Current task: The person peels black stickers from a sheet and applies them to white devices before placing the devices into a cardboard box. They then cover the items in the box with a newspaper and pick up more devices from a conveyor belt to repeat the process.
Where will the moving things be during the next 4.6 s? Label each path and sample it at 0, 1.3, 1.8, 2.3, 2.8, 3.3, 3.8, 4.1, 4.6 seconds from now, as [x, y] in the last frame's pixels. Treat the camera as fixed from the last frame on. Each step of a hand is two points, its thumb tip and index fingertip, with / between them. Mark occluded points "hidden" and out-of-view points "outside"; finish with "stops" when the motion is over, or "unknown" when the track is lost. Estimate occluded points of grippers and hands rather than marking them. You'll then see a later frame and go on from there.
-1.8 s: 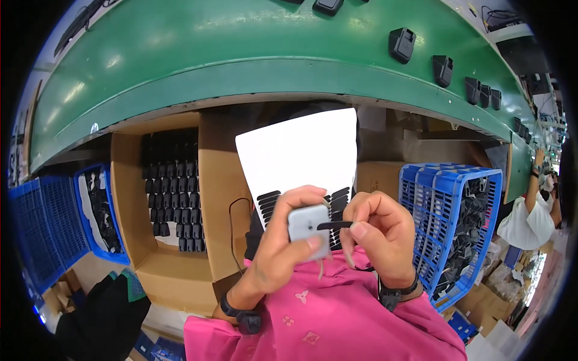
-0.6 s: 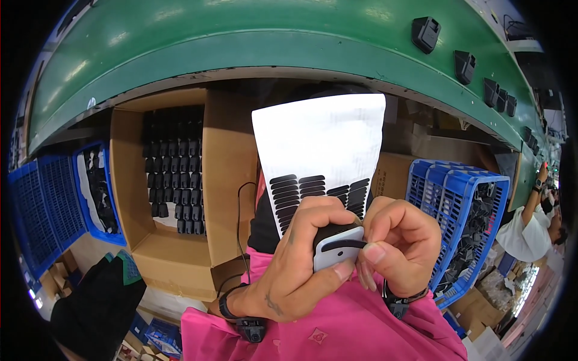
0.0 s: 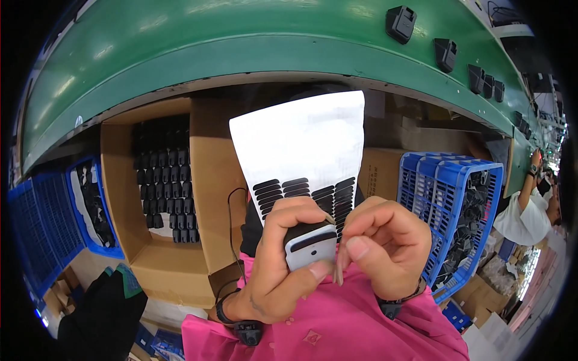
white and black device: [311, 247] [311, 253] [314, 248] [303, 245] [301, 255] [230, 217] [262, 226] [263, 225] [245, 239]
black strip sticker: [313, 240] [311, 240] [317, 236] [300, 229] hidden hidden hidden hidden hidden
left hand: [321, 265]/[318, 213] [317, 271]/[311, 203] [320, 265]/[311, 195] [314, 260]/[295, 182] [305, 279]/[287, 224] [250, 219]/[248, 201] [273, 232]/[278, 210] [276, 233]/[281, 210] [246, 240]/[241, 200]
right hand: [350, 243]/[350, 230] [341, 225]/[346, 227] [335, 224]/[338, 215] [324, 222]/[319, 216] [318, 264]/[313, 239] [300, 200]/[295, 173] [292, 198]/[293, 175] [293, 197]/[294, 186] [319, 222]/[324, 213]

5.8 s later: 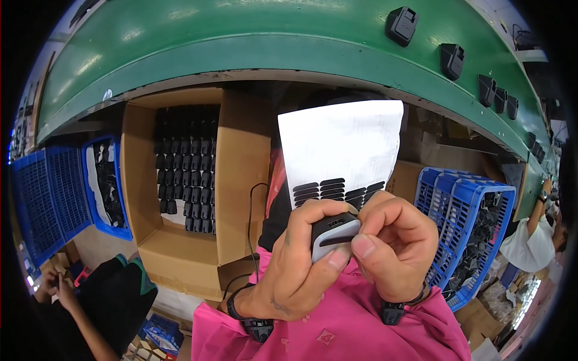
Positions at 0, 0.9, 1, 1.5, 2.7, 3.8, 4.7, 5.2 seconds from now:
white and black device: [333, 236] [329, 237] [328, 236] [322, 243] [221, 220] hidden hidden hidden
black strip sticker: hidden [331, 239] [330, 238] [321, 228] hidden hidden hidden hidden
left hand: [340, 252]/[337, 204] [338, 252]/[330, 205] [336, 252]/[328, 205] [328, 247]/[321, 199] [211, 216]/[215, 201] [186, 227]/[183, 227] [335, 173]/[324, 141] [337, 182]/[329, 153]

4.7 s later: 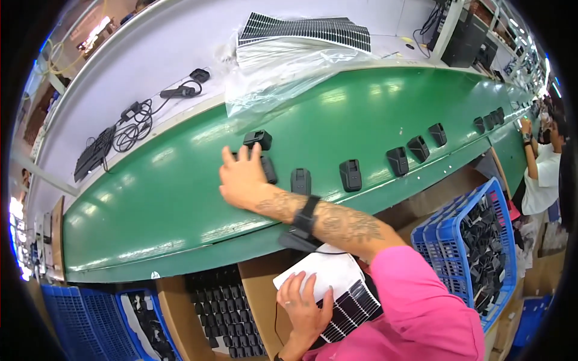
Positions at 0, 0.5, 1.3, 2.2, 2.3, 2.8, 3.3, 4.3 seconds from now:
white and black device: [257, 140] [257, 140] [321, 292] [326, 295] [324, 295] [342, 310] stops
black plastic device: [266, 169] [339, 113] [356, 129] stops
left hand: [330, 292]/[313, 279] [336, 294]/[321, 282] [335, 292]/[317, 269] [328, 286]/[317, 273] [328, 287]/[316, 273] [353, 313]/[342, 292] [362, 321]/[352, 298] [363, 323]/[352, 299]
right hand: [226, 186]/[232, 168] [330, 123]/[336, 109] [362, 283]/[357, 263] [369, 285]/[371, 283] [377, 285]/[378, 284] [372, 298]/[372, 296] [367, 305]/[368, 302] [365, 307]/[368, 303]

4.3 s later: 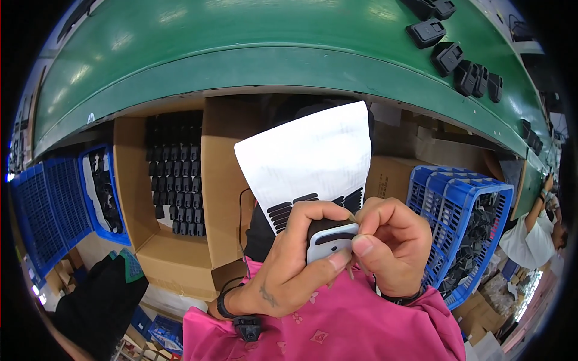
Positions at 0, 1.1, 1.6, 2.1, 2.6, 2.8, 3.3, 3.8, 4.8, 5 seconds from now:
white and black device: [331, 242] [316, 244] [311, 244] [323, 236] [305, 228] [318, 259] [302, 262] [291, 193] [299, 230] [307, 231]
black strip sticker: [334, 237] [329, 237] [320, 228] [308, 232] [296, 235] [292, 277] [289, 255] [286, 234] [290, 267] [303, 267]
left hand: [342, 263]/[340, 213] [336, 257]/[334, 213] [325, 255]/[331, 207] [336, 230]/[337, 207] [259, 235]/[304, 195] [293, 297]/[298, 239] [310, 278]/[311, 236] [202, 205]/[279, 176] [291, 241]/[320, 208] [301, 240]/[323, 209]
right hand: [358, 240]/[364, 235] [349, 240]/[358, 232] [362, 232]/[362, 227] [341, 224]/[353, 217] [326, 248]/[336, 233] [327, 279]/[339, 257] [311, 276]/[316, 257] [315, 207]/[323, 186] [352, 213]/[351, 203] [357, 207]/[356, 208]

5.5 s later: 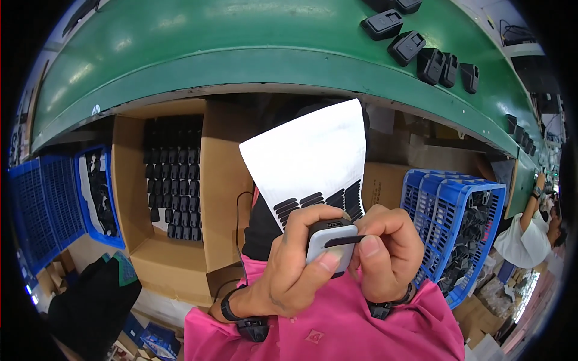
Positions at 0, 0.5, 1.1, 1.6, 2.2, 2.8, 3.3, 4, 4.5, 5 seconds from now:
white and black device: [331, 245] [329, 245] [326, 245] [327, 244] [324, 242] [320, 240] [314, 245] [314, 244] [296, 236] [153, 235]
black strip sticker: hidden hidden hidden hidden hidden hidden [324, 271] [319, 271] [297, 264] hidden
black strip sticker: [344, 240] [337, 242] [334, 241] [333, 241] [324, 239] [323, 238] [316, 231] [313, 228] [299, 215] hidden
right hand: [366, 238]/[366, 235] [354, 242]/[359, 239] [354, 241]/[358, 238] [351, 240]/[357, 237] [338, 238]/[349, 235] [340, 236]/[349, 233] [350, 226]/[351, 226] [327, 227]/[333, 216] [325, 207]/[311, 214] [456, 98]/[444, 95]

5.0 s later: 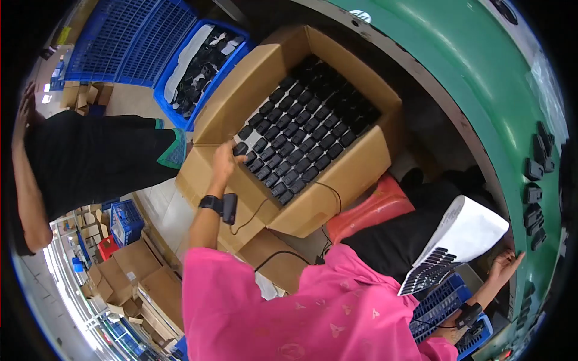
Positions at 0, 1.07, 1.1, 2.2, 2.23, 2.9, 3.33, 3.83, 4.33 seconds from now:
white and black device: [533, 169] [533, 169] [533, 169] [433, 245] [433, 239] [428, 213] [430, 220] [433, 277] [433, 279]
white sheet of black stickers: [454, 245] [454, 245] [454, 245] [447, 231] [446, 229] [453, 231] stops
black strip sticker: hidden hidden hidden hidden hidden [454, 256] [473, 277] [484, 283] [482, 282]
left hand: [246, 158]/[238, 145] [248, 149]/[248, 149] [243, 152]/[243, 151] [479, 260]/[475, 242] [480, 251]/[475, 236] [475, 215]/[475, 213] [475, 244]/[478, 217] [475, 290]/[481, 265] [474, 292]/[480, 266]
right hand: [523, 255]/[519, 247] [510, 258]/[499, 262] [509, 245]/[494, 253] [448, 267]/[451, 262] [446, 266]/[447, 263] [443, 258]/[454, 257] [475, 286]/[475, 288] [488, 291]/[489, 292] [486, 290]/[489, 291]

